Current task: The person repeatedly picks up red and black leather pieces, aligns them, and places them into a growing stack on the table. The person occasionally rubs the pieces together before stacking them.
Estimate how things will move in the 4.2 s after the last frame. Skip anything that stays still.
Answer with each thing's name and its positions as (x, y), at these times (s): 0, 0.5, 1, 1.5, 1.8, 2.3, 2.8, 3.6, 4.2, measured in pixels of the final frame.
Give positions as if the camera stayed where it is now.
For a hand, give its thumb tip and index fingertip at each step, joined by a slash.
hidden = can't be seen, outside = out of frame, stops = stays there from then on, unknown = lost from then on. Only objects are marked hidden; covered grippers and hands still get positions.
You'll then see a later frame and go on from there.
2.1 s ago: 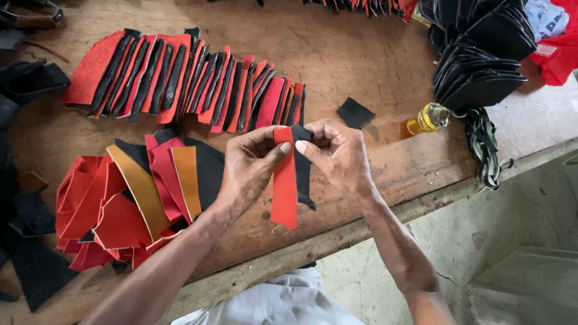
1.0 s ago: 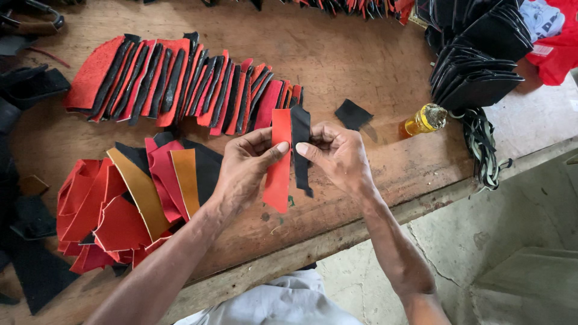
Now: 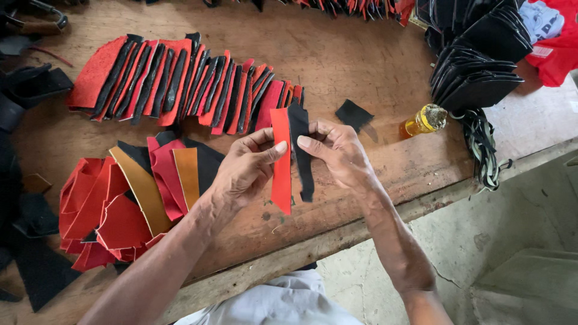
wide red leather strip: (282, 162) (281, 162) (281, 161) (279, 162) (279, 152) (282, 152) (282, 150) (283, 149) (278, 136)
narrow black leather strip: (302, 152) (302, 150) (302, 150) (298, 150) (298, 139) (303, 142) (301, 141) (303, 136) (296, 131)
left hand: (284, 144)/(288, 133) (284, 143)/(287, 135) (284, 144)/(288, 135) (284, 145)/(288, 135) (283, 135)/(286, 128) (285, 145)/(286, 130) (286, 142)/(287, 129) (287, 146)/(286, 133) (281, 135)/(282, 118)
right hand: (303, 140)/(297, 136) (300, 139)/(304, 140) (301, 140)/(305, 143) (296, 140)/(308, 146) (296, 139)/(298, 137) (301, 144)/(305, 150) (300, 141)/(309, 149) (304, 143)/(305, 144) (303, 151)/(300, 143)

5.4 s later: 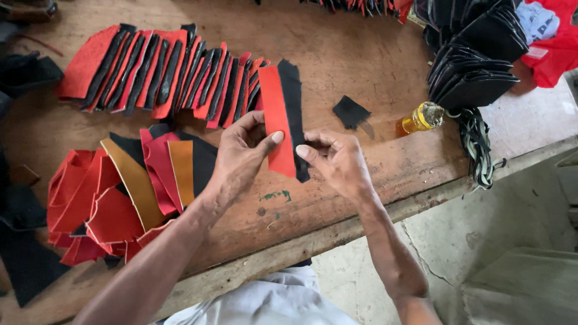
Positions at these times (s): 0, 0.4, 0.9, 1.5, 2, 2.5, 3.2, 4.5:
wide red leather strip: (275, 122) (279, 120) (277, 120) (275, 112) (272, 112) (272, 100) (272, 102) (272, 95)
narrow black leather strip: (294, 119) (298, 120) (296, 119) (293, 111) (291, 110) (292, 100) (291, 102) (290, 97)
left hand: (282, 134)/(281, 117) (290, 146)/(283, 119) (288, 146)/(285, 123) (289, 150)/(285, 123) (288, 149)/(281, 121) (283, 142)/(274, 108) (290, 147)/(276, 107) (285, 147)/(269, 106)

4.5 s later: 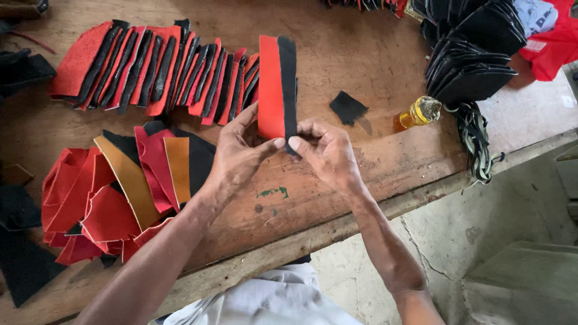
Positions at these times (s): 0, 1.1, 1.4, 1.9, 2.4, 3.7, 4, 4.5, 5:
wide red leather strip: (271, 90) (286, 107) (286, 113) (278, 130) (291, 154) (248, 182) (190, 200) (188, 207) (188, 207)
narrow black leather strip: (289, 92) (303, 112) (304, 118) (295, 132) (304, 157) (268, 182) (210, 195) (208, 210) (208, 210)
left hand: (284, 143)/(268, 101) (284, 140)/(288, 139) (288, 146)/(292, 144) (279, 141)/(278, 134) (293, 138)/(293, 134) (208, 198)/(208, 158) (176, 167)/(176, 134) (262, 164)/(275, 136) (284, 133)/(295, 117)
right hand: (292, 141)/(289, 135) (297, 141)/(298, 141) (295, 142)/(299, 147) (293, 145)/(296, 143) (303, 142)/(304, 143) (274, 185)/(269, 166) (217, 191)/(213, 174) (312, 114)/(324, 113) (299, 137)/(315, 100)

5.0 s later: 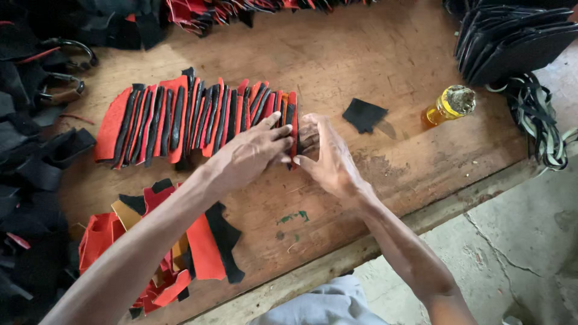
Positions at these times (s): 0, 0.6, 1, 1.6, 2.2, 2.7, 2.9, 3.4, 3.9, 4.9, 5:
tapered red leather strip: (293, 126) (293, 126) (293, 126) (293, 126) (293, 126) (293, 126) (284, 118) (341, 93) (302, 177) (245, 188) (261, 200)
black leather strip with notched end: (297, 126) (297, 123) (296, 122) (297, 118) (304, 98) (295, 110) (296, 110) (352, 81) (296, 199) (339, 178) (327, 189)
left hand: (282, 158)/(291, 140) (273, 167)/(295, 142) (280, 160)/(292, 141) (278, 144)/(287, 139) (280, 152)/(288, 140) (264, 136)/(274, 125) (272, 150)/(279, 134) (275, 160)/(282, 144) (303, 160)/(315, 165) (246, 178)/(238, 148) (263, 189)/(258, 165)
right hand: (297, 160)/(307, 120) (296, 157)/(302, 126) (296, 158)/(300, 129) (296, 152)/(301, 130) (311, 127)/(327, 107) (299, 142)/(307, 117) (288, 134)/(282, 137) (358, 109)/(353, 98) (326, 178)/(320, 167) (331, 205)/(334, 166) (327, 194)/(324, 166)

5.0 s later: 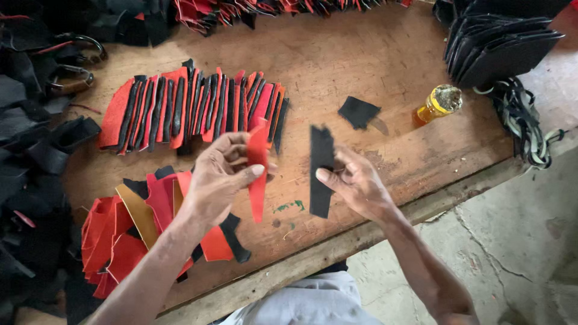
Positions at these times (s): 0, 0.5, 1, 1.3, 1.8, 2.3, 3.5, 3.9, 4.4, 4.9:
tapered red leather strip: (257, 170) (262, 174) (250, 165) (241, 157) (242, 169) (238, 170) (235, 159) (235, 161) (223, 166) (221, 166)
black leather strip with notched end: (321, 172) (305, 154) (305, 151) (306, 144) (296, 144) (287, 146) (283, 146) (283, 145) (280, 153) (284, 156)
left hand: (260, 166)/(256, 145) (271, 173)/(268, 145) (279, 183)/(274, 162) (280, 188)/(277, 164) (281, 188)/(282, 170) (284, 192)/(285, 170) (279, 184)/(279, 169) (273, 180)/(274, 168) (274, 179)/(273, 166) (269, 179)/(265, 162)
right hand: (320, 175)/(318, 150) (308, 177)/(308, 142) (311, 186)/(308, 148) (309, 175)/(307, 142) (300, 187)/(302, 136) (295, 186)/(295, 137) (287, 182)/(289, 161) (287, 178)/(292, 160) (286, 181)/(287, 169) (287, 174)/(284, 164)

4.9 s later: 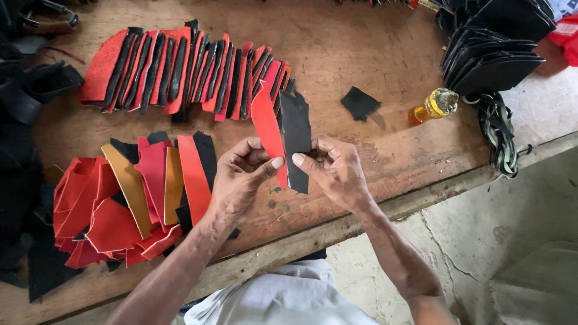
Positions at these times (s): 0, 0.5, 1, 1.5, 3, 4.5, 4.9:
tapered red leather strip: (269, 135) (264, 144) (270, 142) (276, 155) (276, 168) (282, 178) (280, 174)
black leather strip with notched end: (296, 141) (288, 147) (294, 145) (300, 161) (296, 176) (303, 182) (299, 178)
right hand: (298, 159)/(294, 149) (294, 162)/(296, 158) (298, 157)/(303, 159) (298, 160)/(309, 158) (291, 165)/(295, 156) (291, 152)/(290, 145) (292, 152)/(291, 144)

